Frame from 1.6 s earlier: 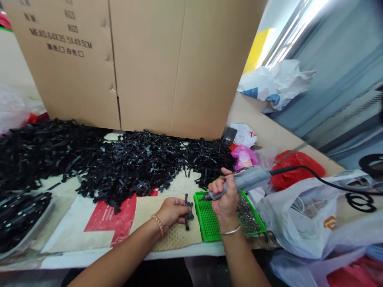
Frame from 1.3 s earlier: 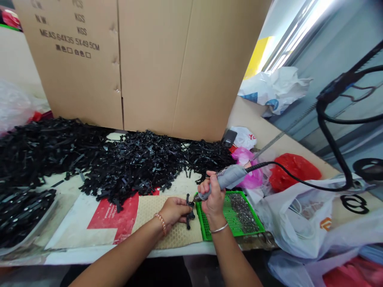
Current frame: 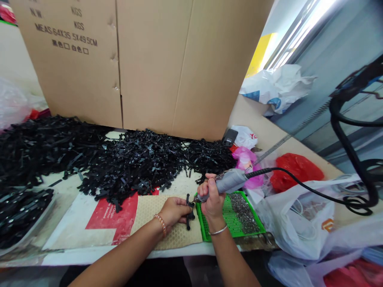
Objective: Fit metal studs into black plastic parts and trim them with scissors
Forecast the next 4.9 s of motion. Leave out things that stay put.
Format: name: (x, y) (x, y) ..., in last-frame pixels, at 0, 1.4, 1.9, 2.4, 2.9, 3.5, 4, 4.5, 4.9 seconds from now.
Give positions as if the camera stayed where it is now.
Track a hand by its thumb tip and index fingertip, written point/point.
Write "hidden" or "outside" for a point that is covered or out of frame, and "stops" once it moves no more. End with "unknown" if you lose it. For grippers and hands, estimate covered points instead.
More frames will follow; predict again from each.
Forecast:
grey electric screwdriver: (222, 185) (234, 180) (231, 179) (244, 181) (227, 195) (225, 196) (225, 197) (223, 199) (213, 197)
right hand: (210, 178)/(208, 178) (225, 174)/(222, 172) (221, 174)/(220, 174) (231, 175)/(227, 173) (215, 187)/(211, 187) (213, 189)/(209, 188) (213, 191)/(210, 190) (206, 194)/(204, 195) (199, 200)/(196, 197)

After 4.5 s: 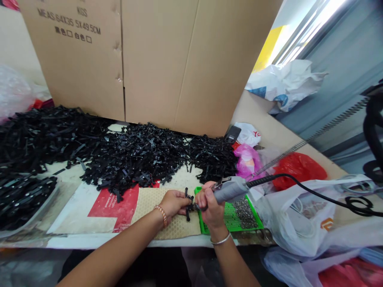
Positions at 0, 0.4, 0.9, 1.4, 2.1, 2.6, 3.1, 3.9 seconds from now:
grey electric screwdriver: (223, 193) (214, 191) (236, 174) (231, 173) (245, 179) (224, 183) (223, 185) (221, 186)
right hand: (206, 188)/(205, 189) (199, 193)/(197, 191) (225, 167)/(223, 168) (221, 168)/(220, 168) (232, 171)/(227, 167) (212, 176)/(210, 176) (211, 178)/(209, 177) (209, 180)/(207, 179)

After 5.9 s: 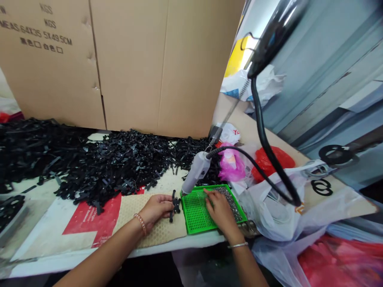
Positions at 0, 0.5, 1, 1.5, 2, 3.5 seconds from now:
grey electric screwdriver: (196, 172) (196, 172) (202, 169) (208, 176) (204, 174) (199, 179)
right hand: (207, 199)/(201, 191) (199, 207)/(189, 198) (188, 176)/(197, 160) (198, 176)/(197, 173) (194, 175)/(194, 173) (189, 177)/(189, 175)

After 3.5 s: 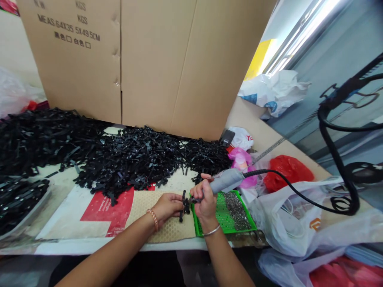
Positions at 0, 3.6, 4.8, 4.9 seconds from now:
grey electric screwdriver: (220, 184) (207, 181) stops
black plastic strip: hidden hidden (104, 207) (120, 208)
black plastic arm with round end: hidden hidden (155, 197) (153, 206)
left hand: (188, 209)/(187, 202) (72, 151)/(77, 153) (114, 201)/(119, 196) (118, 204)/(131, 201)
right hand: (205, 180)/(203, 178) (170, 211)/(171, 198) (150, 199)/(154, 194) (144, 211)/(147, 208)

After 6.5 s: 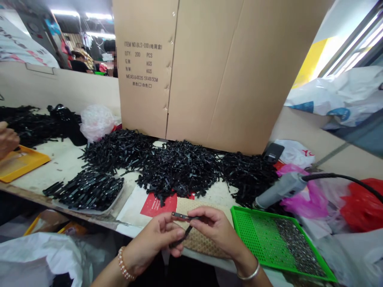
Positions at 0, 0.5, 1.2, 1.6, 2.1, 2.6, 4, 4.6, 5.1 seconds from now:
black plastic strip: (185, 234) (186, 228) (172, 206) (169, 208) (176, 205) (178, 232) (187, 225) (186, 220) (173, 219)
black plastic arm with round end: (186, 217) (192, 223) (181, 212) (174, 217) (184, 217) (191, 241) (190, 247) (190, 242) (183, 234)
small black plastic link: hidden hidden hidden (199, 187) (187, 205) (193, 212) (191, 211) (193, 211) (187, 210)
left hand: (188, 231)/(187, 224) (192, 225)/(193, 225) (176, 204)/(177, 209) (173, 205)/(175, 213) (180, 205)/(183, 212) (183, 223)/(185, 223) (191, 228)/(194, 239) (191, 222)/(191, 232) (185, 215)/(176, 207)
right hand: (191, 222)/(187, 215) (202, 237)/(197, 231) (201, 202)/(197, 199) (195, 188)/(195, 186) (185, 214)/(186, 207) (193, 217)/(189, 205) (190, 218)/(185, 204) (191, 218)/(187, 203) (189, 213)/(193, 209)

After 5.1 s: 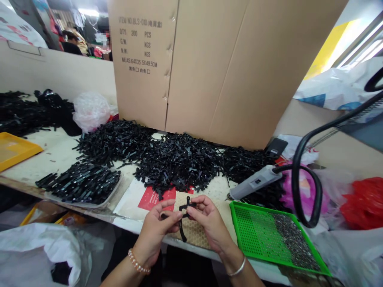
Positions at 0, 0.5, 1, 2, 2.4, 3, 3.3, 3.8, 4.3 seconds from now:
grey electric screwdriver: (254, 183) (254, 183) (273, 190) (311, 204) (290, 193) (287, 192) (288, 192) (287, 193) (318, 200)
black plastic strip: (172, 215) (177, 211) (183, 213) (225, 215) stops
black plastic arm with round end: (182, 231) (187, 231) (191, 235) (224, 232) stops
small black plastic link: (187, 206) (188, 213) (189, 217) (229, 222) stops
left hand: (184, 212)/(175, 202) (183, 213)/(183, 210) (188, 222)/(191, 220) (236, 224)/(227, 223) stops
right hand: (188, 210)/(193, 205) (190, 221)/(193, 215) unknown

